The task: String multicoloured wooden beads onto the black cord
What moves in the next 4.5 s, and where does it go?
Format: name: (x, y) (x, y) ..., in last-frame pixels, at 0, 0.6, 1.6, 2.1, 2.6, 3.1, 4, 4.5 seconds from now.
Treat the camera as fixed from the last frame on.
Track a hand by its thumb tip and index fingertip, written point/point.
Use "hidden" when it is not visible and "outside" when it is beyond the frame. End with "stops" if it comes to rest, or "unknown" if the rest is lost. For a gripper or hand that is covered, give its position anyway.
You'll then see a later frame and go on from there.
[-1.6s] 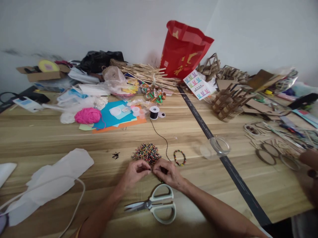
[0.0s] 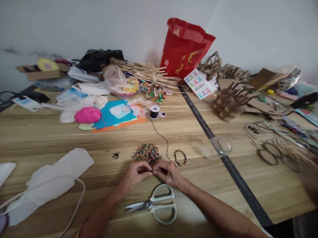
right hand: (154, 172)/(153, 175) (154, 171)/(154, 174) (153, 174)/(154, 172) (155, 175)/(156, 175) (152, 179)/(154, 176) (152, 174)/(154, 174) (152, 178)/(153, 175) (152, 174)/(153, 172)

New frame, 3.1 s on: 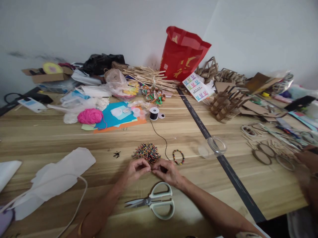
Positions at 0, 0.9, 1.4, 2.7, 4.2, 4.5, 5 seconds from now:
left hand: (151, 169)/(149, 171) (152, 170)/(151, 173) (151, 168)/(150, 172) (151, 170)/(152, 172) (143, 162)/(147, 164) (145, 163)/(148, 164) (147, 166)/(149, 167)
right hand: (152, 172)/(153, 172) (151, 176)/(152, 173) (152, 172)/(153, 170) (151, 172)/(153, 172) (153, 166)/(154, 168) stops

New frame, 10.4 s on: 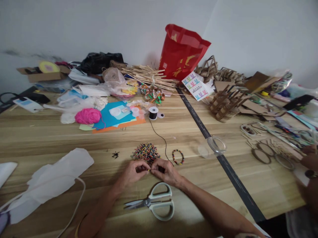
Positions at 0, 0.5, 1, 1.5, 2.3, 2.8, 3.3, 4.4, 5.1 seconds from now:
left hand: (147, 171)/(150, 172) (149, 173)/(150, 173) (149, 172)/(148, 173) (150, 170)/(147, 172) (150, 171)/(148, 169) (148, 170)/(148, 169) (143, 163)/(145, 162) (146, 165)/(148, 168) (149, 169)/(149, 168)

